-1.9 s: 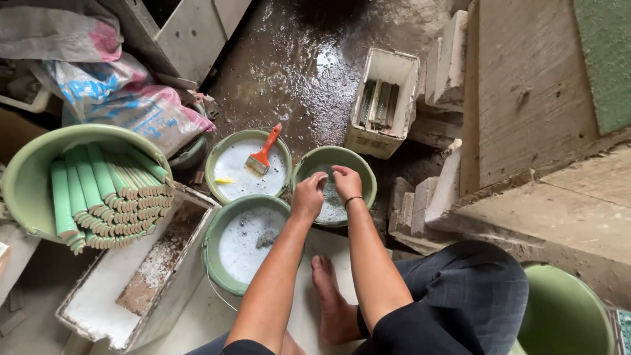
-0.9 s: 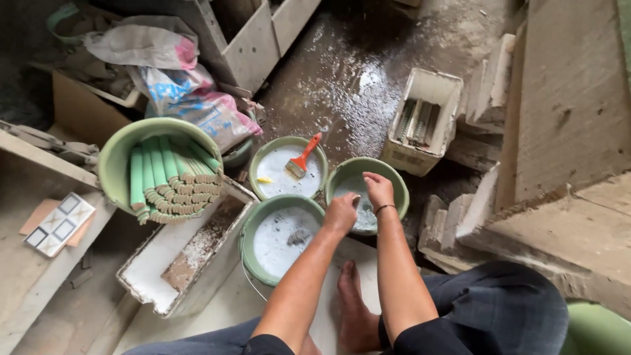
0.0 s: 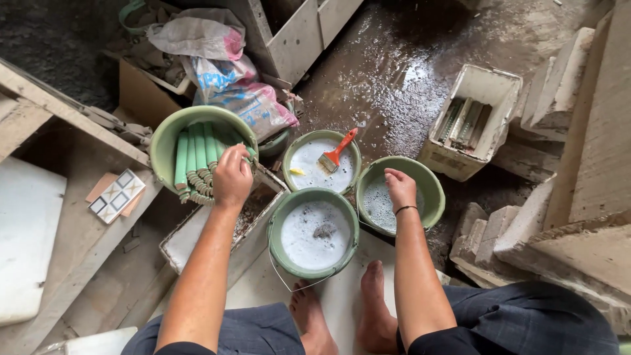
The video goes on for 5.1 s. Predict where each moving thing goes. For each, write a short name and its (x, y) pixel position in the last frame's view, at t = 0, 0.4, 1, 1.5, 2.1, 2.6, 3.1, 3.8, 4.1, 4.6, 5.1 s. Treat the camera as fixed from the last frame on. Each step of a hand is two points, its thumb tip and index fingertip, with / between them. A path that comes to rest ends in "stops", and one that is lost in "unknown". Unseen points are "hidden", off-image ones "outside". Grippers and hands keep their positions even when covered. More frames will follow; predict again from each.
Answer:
orange-handled paintbrush: (335, 155) (335, 155) (335, 155) (335, 155) (349, 148) (337, 154) (339, 159) (336, 160) (341, 139) (343, 152) (348, 147)
left hand: (241, 157)/(247, 157) (266, 178)/(263, 167) (254, 161)/(247, 150) (309, 181)/(310, 178) (310, 160)/(312, 166) (315, 171)/(316, 175) (307, 160)/(316, 155) (312, 156)/(311, 154) (315, 161)/(319, 157) (307, 138)/(312, 130) (310, 140)/(313, 129)
right hand: (385, 173)/(386, 168) (384, 174)/(385, 169) (381, 173)/(381, 168) (336, 149)/(333, 142) (322, 163)/(323, 164) (324, 163)/(339, 158) (333, 161)/(333, 154) (332, 163)/(333, 158) (328, 140)/(329, 131) (332, 154)/(333, 144) (338, 146)/(341, 134)

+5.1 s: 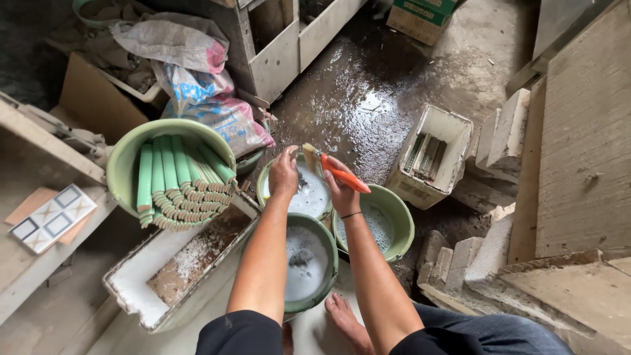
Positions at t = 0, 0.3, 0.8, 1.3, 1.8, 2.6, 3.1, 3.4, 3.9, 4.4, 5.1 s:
orange-handled paintbrush: (332, 172) (328, 175) (325, 166) (322, 162) (319, 162) (319, 168) (317, 158) (320, 160) (325, 173) (328, 176) (317, 164)
green ceramic trim strip: (298, 171) (301, 169) (297, 158) (301, 173) (290, 171) (287, 156) (292, 158) (290, 160) (284, 155) (273, 147) (284, 155)
left hand: (292, 161)/(296, 151) (291, 165)/(296, 149) (281, 138)/(292, 131) (289, 152)/(288, 144) (283, 150)/(296, 143) (269, 135)/(279, 124) (270, 135)/(286, 126) (277, 139)/(293, 132) (267, 137)/(278, 128) (245, 129)/(256, 118) (258, 134)/(269, 124)
right hand: (324, 170)/(327, 159) (318, 177)/(322, 164) (319, 157)/(320, 156) (320, 154)/(321, 156) (318, 152)/(316, 154) (318, 160)/(319, 163) (312, 148)/(313, 152) (317, 149)/(316, 152) (321, 163)/(322, 166) (325, 168)/(325, 170) (313, 155)/(313, 158)

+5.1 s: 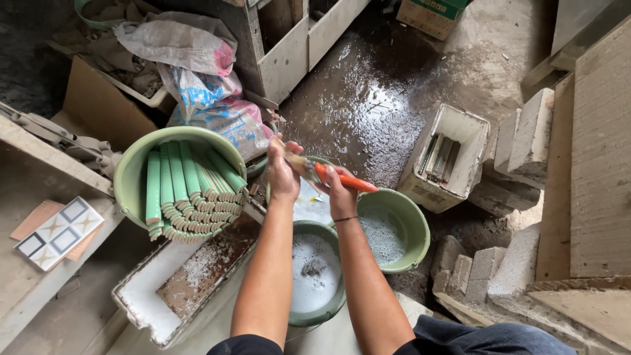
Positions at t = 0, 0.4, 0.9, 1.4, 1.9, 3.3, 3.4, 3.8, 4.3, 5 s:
orange-handled paintbrush: (330, 175) (328, 158) (351, 155) (358, 154) (340, 156) (361, 183) (367, 178) (367, 178) (347, 174) (333, 184)
green ceramic trim strip: (296, 166) (307, 171) (309, 169) (311, 166) (313, 164) (290, 151) (290, 150) (296, 148) (303, 135) (302, 150)
left hand: (269, 144)/(280, 133) (292, 152)/(307, 142) (311, 156)/(320, 170) (310, 159)/(317, 171) (301, 132)/(314, 128) (293, 143)/(293, 143) (294, 142)/(293, 142) (301, 143)/(294, 138) (301, 148)/(298, 135) (291, 161)/(300, 145)
right hand: (327, 165)/(326, 169) (323, 146)/(322, 147) (343, 143)/(343, 148) (350, 146)/(351, 146) (338, 147)/(334, 150) (362, 177)/(361, 179) (372, 171)/(369, 174) (371, 171)/(367, 173) (347, 164)/(345, 167) (332, 175)/(332, 176)

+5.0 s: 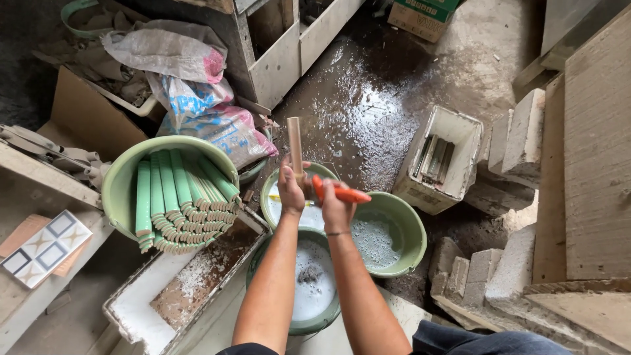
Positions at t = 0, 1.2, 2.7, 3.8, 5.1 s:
orange-handled paintbrush: (328, 189) (321, 183) (337, 162) (336, 193) (334, 191)
green ceramic trim strip: (296, 156) (286, 160) (306, 169) (264, 140) (282, 154)
left hand: (285, 167)/(294, 150) (274, 165)/(290, 156) (298, 166)/(321, 179) (260, 142)/(262, 124) (279, 149)/(292, 138)
right hand: (326, 180)/(327, 181) (308, 184)/(311, 173) (326, 157)/(329, 150) (325, 189)/(326, 181) (323, 191)/(322, 181)

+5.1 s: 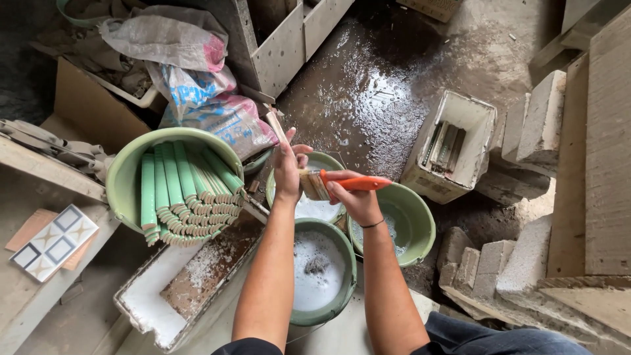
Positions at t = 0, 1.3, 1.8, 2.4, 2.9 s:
orange-handled paintbrush: (338, 183) (336, 159) (334, 193) (329, 179) (329, 179)
green ceramic trim strip: (284, 146) (301, 155) (269, 151) (277, 174) (278, 210)
left hand: (280, 141)/(293, 129) (293, 151)/(315, 157) (249, 144)/(277, 134) (262, 162)/(284, 153) (277, 200)/(276, 192)
right hand: (326, 184)/(325, 173) (328, 161)/(332, 148) (324, 197)/(318, 189) (317, 200)/(312, 200) (295, 245)/(308, 253)

